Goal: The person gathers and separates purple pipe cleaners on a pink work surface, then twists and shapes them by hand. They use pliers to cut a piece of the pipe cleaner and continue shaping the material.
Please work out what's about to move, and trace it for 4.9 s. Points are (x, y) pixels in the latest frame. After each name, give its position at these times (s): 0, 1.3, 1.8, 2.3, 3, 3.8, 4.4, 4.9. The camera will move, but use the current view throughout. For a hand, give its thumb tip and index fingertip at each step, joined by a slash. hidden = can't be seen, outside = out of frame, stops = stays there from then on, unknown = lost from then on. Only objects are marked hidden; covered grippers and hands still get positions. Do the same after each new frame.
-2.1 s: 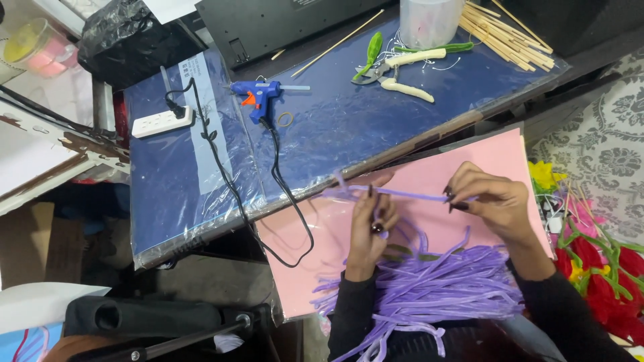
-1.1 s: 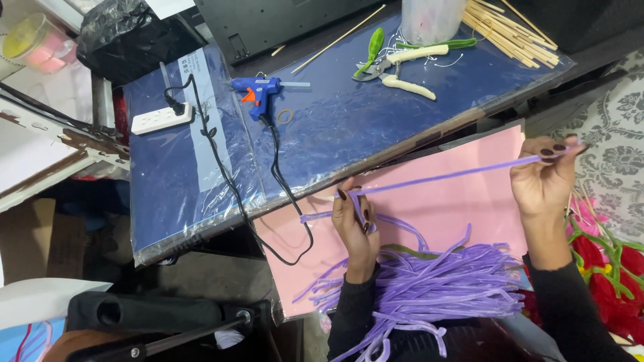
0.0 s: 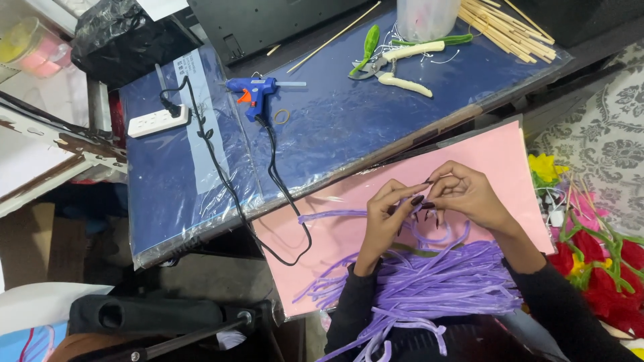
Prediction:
purple pipe cleaner: (443, 233) (440, 237) (403, 181) (405, 187) (401, 191) (398, 194) (437, 185) (440, 198)
purple pipe cleaner: hidden hidden (360, 194) (365, 206) (371, 207) (360, 208) (388, 208) (410, 213)
left hand: (416, 197)/(423, 184) (425, 205)/(426, 193) (352, 171)/(351, 176) (348, 184)/(349, 189) (354, 187)/(356, 192) (342, 188)/(348, 189) (401, 193)/(400, 202) (427, 208)/(430, 198)
right hand: (432, 204)/(429, 178) (428, 208)/(423, 191) (434, 195)/(424, 182) (431, 202)/(428, 187) (426, 194)/(424, 185) (422, 203)/(417, 195) (462, 167)/(456, 171) (451, 180)/(443, 182)

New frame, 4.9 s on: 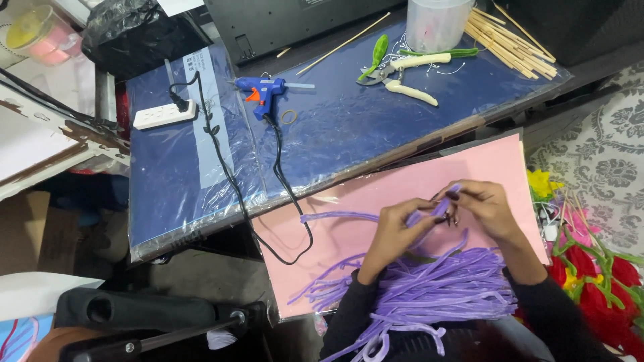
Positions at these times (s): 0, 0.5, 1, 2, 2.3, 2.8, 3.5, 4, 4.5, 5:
purple pipe cleaner: (444, 204) (435, 213) (441, 223) (355, 108) stops
purple pipe cleaner: (414, 218) (418, 226) (416, 225) (383, 209) (384, 207) (400, 202) (410, 204) (420, 210) (411, 197) (388, 202)
left hand: (431, 214)/(433, 204) (448, 223)/(441, 228) (438, 217)/(440, 225) (383, 202)/(371, 188) (384, 198)/(383, 185) (389, 202)/(385, 184) (407, 211)/(407, 205) (404, 216)/(415, 209) (397, 206)/(399, 205) (376, 194)/(378, 191)
right hand: (454, 188)/(446, 190) (434, 201)/(431, 200) (439, 188)/(432, 183) (412, 163)/(408, 136) (401, 213)/(395, 205) (414, 194)/(413, 194) (424, 192)/(423, 191) (437, 187)/(437, 186) (433, 190)/(432, 190) (409, 212)/(405, 195)

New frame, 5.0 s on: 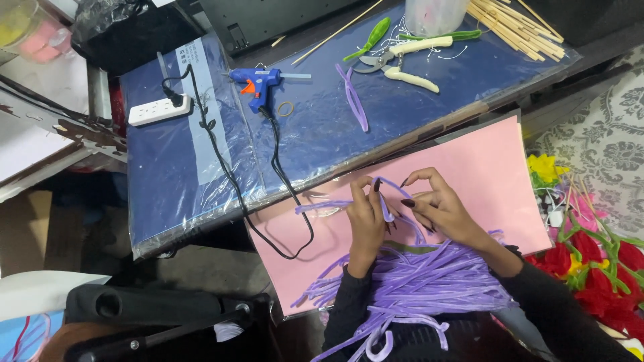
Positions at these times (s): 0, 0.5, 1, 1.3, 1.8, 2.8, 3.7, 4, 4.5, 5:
purple pipe cleaner: (389, 194) (390, 198) (377, 196) (375, 187) (373, 178) (369, 163) (343, 123) (345, 126) (376, 138) (360, 137)
cream-handled cutting pliers: (399, 60) (399, 60) (399, 60) (399, 60) (399, 60) (412, 56) (420, 6) (415, 132) (405, 166) (425, 106)
left hand: (377, 186)/(379, 183) (374, 185)/(373, 185) (357, 188)/(360, 187) (378, 192)/(358, 164) (377, 189)/(366, 166) (359, 174)/(370, 169) (338, 140)/(344, 135) (339, 141)/(345, 137) (364, 149)/(369, 146) (357, 153)/(362, 151)
right hand: (411, 204)/(407, 187) (395, 223)/(401, 232) (396, 205)/(404, 225) (396, 205)/(393, 224) (419, 179)/(407, 176) (419, 64)/(411, 45) (410, 27)/outside (407, 126)/(403, 109) (391, 145)/(380, 170) (416, 79)/(410, 104)

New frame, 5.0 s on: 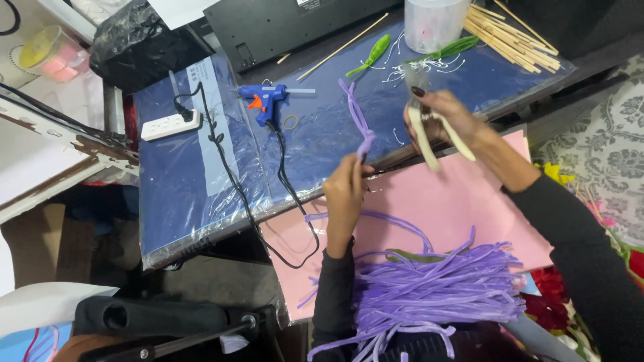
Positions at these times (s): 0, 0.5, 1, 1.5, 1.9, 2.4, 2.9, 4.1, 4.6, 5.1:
purple pipe cleaner: (364, 147) (347, 159) (390, 174) (382, 184) (378, 190) (375, 195) (365, 187) (396, 193) (387, 194) (377, 194)
short purple pipe cleaner piece: hidden hidden hidden hidden (381, 185) (379, 197) (390, 119) stops
cream-handled cutting pliers: (428, 116) (411, 80) (413, 88) stops
left hand: (362, 162)/(366, 160) (342, 156)/(341, 160) (389, 190)/(391, 192) (383, 188)/(377, 179) (371, 187)/(377, 174) (371, 192)/(374, 191) (370, 192)/(354, 169) (381, 192)/(384, 179) (373, 189)/(375, 183) (361, 190)/(364, 187)
right hand: (418, 90)/(413, 114) (380, 99)/(403, 65) (390, 172)/(392, 168) (404, 179)/(401, 174) (402, 186)/(398, 188) (392, 195)/(390, 191) (404, 123)/(404, 119) (401, 188)/(399, 185) (397, 194)/(392, 183) (391, 195)/(385, 188)

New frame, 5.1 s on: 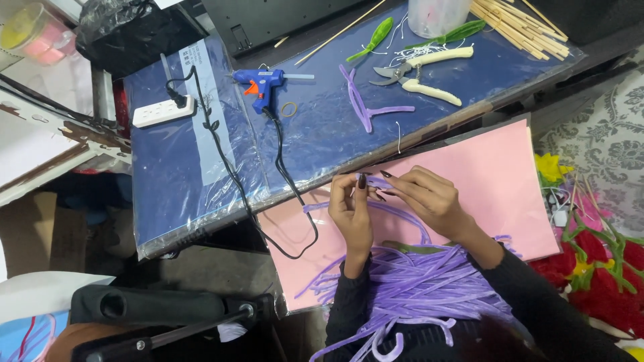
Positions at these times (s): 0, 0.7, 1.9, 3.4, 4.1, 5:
purple pipe cleaner: (377, 184) (366, 114) stops
purple pipe cleaner: (378, 205) (376, 205) (437, 221) (386, 178) (392, 197) (330, 192)
left hand: (360, 180)/(363, 177) (398, 216)/(398, 206) (380, 199)/(384, 189) (326, 194)/(337, 192) (348, 202)/(359, 203) (353, 175)/(357, 170)
right hand: (391, 186)/(385, 178) (368, 108)/(368, 80) (485, 156)/(470, 160) (407, 197)/(403, 176) (407, 193)/(405, 185) (420, 100)/(429, 54)

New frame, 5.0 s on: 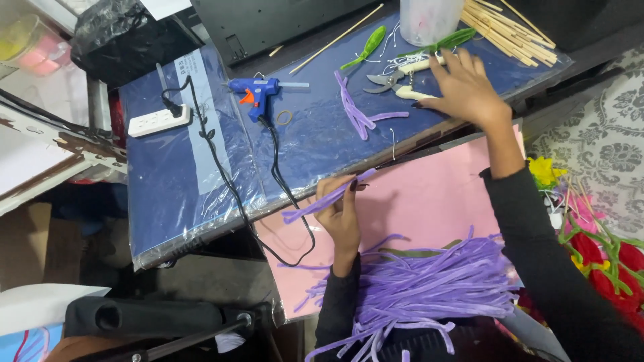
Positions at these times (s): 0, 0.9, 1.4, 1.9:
cream-handled cutting pliers: (409, 80) (476, 108) (431, 207) (417, 237)
left hand: (351, 180)/(355, 176) (347, 187)/(348, 186) (353, 182)/(353, 183) (361, 185)/(359, 188)
right hand: (415, 105)/(423, 61) (480, 128)/(507, 118) (451, 234)/(402, 212) (425, 244)/(403, 256)

